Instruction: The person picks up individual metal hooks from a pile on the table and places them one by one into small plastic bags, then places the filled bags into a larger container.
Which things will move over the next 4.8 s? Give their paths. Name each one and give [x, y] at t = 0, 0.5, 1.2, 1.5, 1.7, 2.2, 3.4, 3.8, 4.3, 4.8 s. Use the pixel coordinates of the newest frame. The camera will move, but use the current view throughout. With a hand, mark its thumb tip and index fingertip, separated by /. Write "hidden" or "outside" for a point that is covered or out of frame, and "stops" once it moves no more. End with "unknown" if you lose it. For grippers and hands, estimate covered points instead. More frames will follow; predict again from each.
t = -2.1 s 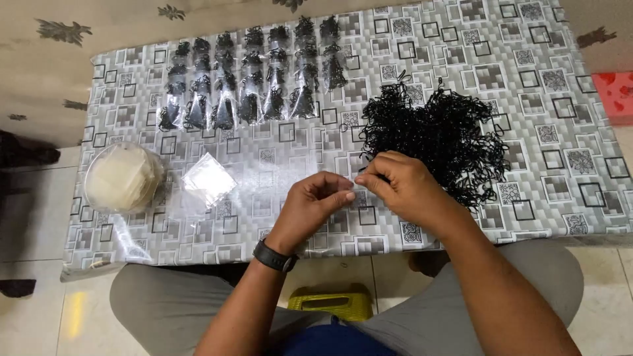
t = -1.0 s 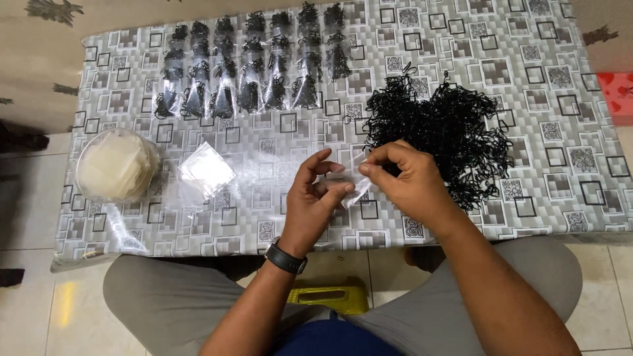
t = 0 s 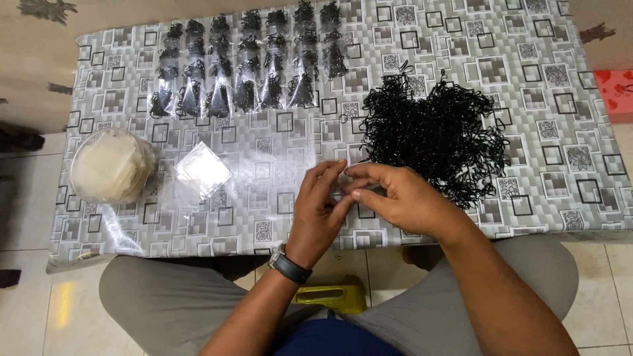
small clear plastic bag: [346, 181] [346, 184] [335, 185] [336, 185] [338, 184] [340, 182] [335, 162] stops
small black metal hook: hidden hidden hidden [390, 140] [380, 144] [360, 161] hidden hidden hidden hidden
left hand: [355, 194]/[344, 159] [356, 198]/[350, 163] [347, 187]/[327, 153] [351, 187]/[333, 154] [353, 188]/[336, 156] [354, 188]/[337, 155] [340, 170]/[324, 134] [342, 169]/[326, 135] [339, 168]/[324, 137] [343, 171]/[329, 138]
right hand: [358, 194]/[344, 175] [353, 201]/[343, 180] [404, 145]/[402, 140] [393, 142]/[392, 141] [383, 144]/[382, 145] [367, 158]/[359, 152] [352, 142]/[350, 142] [363, 133]/[365, 148] [355, 138]/[359, 148] [355, 145]/[356, 147]

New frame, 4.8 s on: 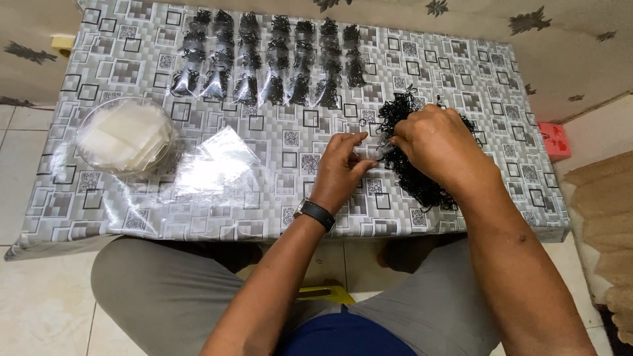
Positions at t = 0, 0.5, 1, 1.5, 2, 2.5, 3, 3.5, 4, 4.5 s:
small clear plastic bag: [370, 149] [370, 148] [365, 146] [351, 145] [367, 152] stops
small black metal hook: hidden hidden hidden hidden [408, 130] [382, 128] [380, 123] hidden hidden hidden
small black metal hook: hidden hidden hidden hidden hidden hidden hidden hidden [415, 130] [381, 132]
left hand: [374, 162]/[366, 132] [374, 162]/[367, 132] [371, 157]/[361, 129] [364, 149]/[348, 124] [373, 156]/[361, 129] stops
right hand: [400, 137]/[398, 140] [402, 140]/[399, 141] [401, 124]/[401, 124] [388, 149]/[394, 130] [409, 134]/[409, 127] [388, 130]/[384, 128] [387, 124]/[381, 122] [389, 159]/[400, 137] [416, 133]/[418, 125] [385, 128]/[385, 126]

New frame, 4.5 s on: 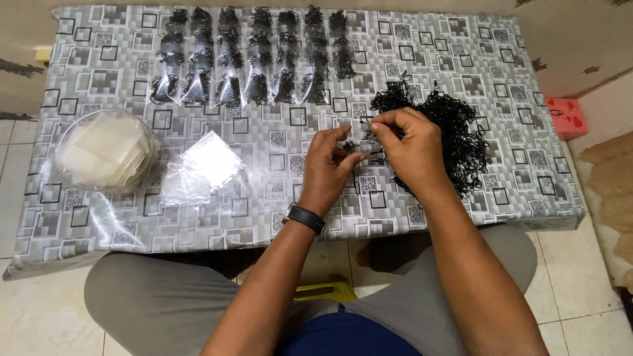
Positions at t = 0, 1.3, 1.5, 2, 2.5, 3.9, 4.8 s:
small black metal hook: hidden hidden hidden [413, 133] [374, 125] hidden hidden
small black metal hook: hidden hidden hidden hidden hidden [420, 140] [373, 129]
right hand: [373, 125]/[373, 123] [354, 185]/[368, 144] [382, 154]/[395, 127] [410, 138]/[411, 129] [379, 119]/[382, 107] [420, 145]/[419, 137] [377, 127]/[377, 121]

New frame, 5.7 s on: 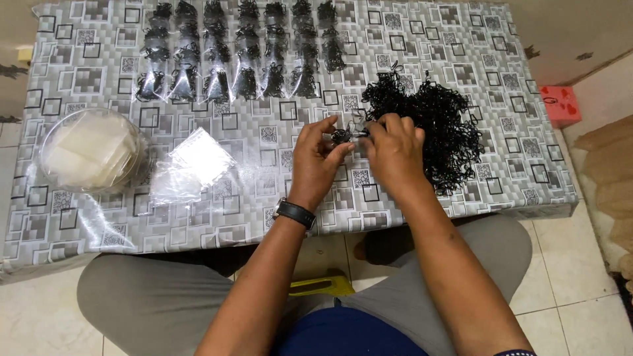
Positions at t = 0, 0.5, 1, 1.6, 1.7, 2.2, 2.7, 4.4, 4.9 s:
small clear plastic bag: [345, 135] [347, 137] [346, 138] [344, 137] [342, 136] [335, 131] [337, 132] [367, 146] [365, 147]
right hand: [367, 143]/[367, 130] [406, 149]/[404, 137] [406, 137]/[400, 122] [428, 129]/[421, 119] [419, 131]/[413, 120] [370, 147]/[376, 123] [427, 120]/[428, 111] [377, 153]/[378, 152] [378, 153]/[378, 153]

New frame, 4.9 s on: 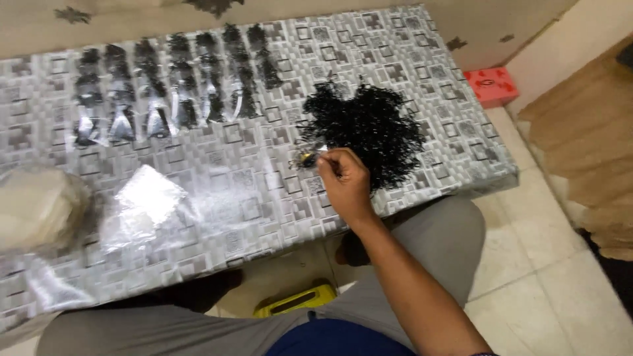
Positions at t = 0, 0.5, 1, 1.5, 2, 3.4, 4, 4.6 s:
small clear plastic bag: [310, 157] [307, 158] [301, 165] [302, 183] [298, 174] [287, 168] stops
right hand: [323, 160]/[323, 161] [321, 161]/[320, 162] [316, 166]/[313, 166] [310, 192]/[306, 182] [304, 188]/[297, 174] [342, 138]/[338, 135] [340, 142]/[341, 138] [318, 152]/[315, 151]

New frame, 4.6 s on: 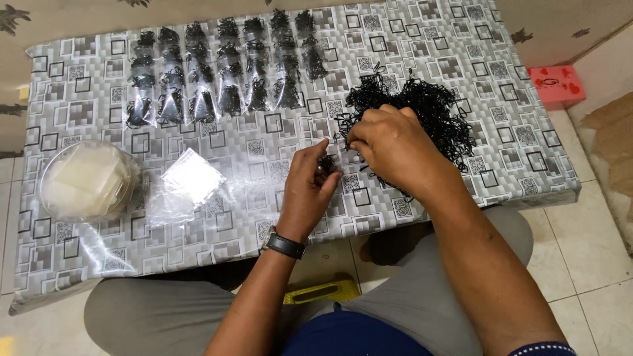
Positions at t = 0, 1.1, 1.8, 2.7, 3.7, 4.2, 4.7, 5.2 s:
small clear plastic bag: [327, 161] [312, 154] [315, 155] [313, 156] [329, 160] stops
small black metal hook: hidden hidden hidden hidden [369, 131] [350, 140] [343, 143] [341, 148]
left hand: [338, 174]/[326, 140] [326, 164]/[298, 130] [328, 165]/[305, 133] [325, 164]/[302, 133] [339, 174]/[323, 138] stops
right hand: [357, 145]/[354, 145] [345, 151]/[346, 134] [380, 144]/[378, 136] [390, 140]/[390, 132] [370, 131]/[373, 123] [359, 138]/[352, 130] [350, 138]/[345, 129] [349, 139]/[345, 126]

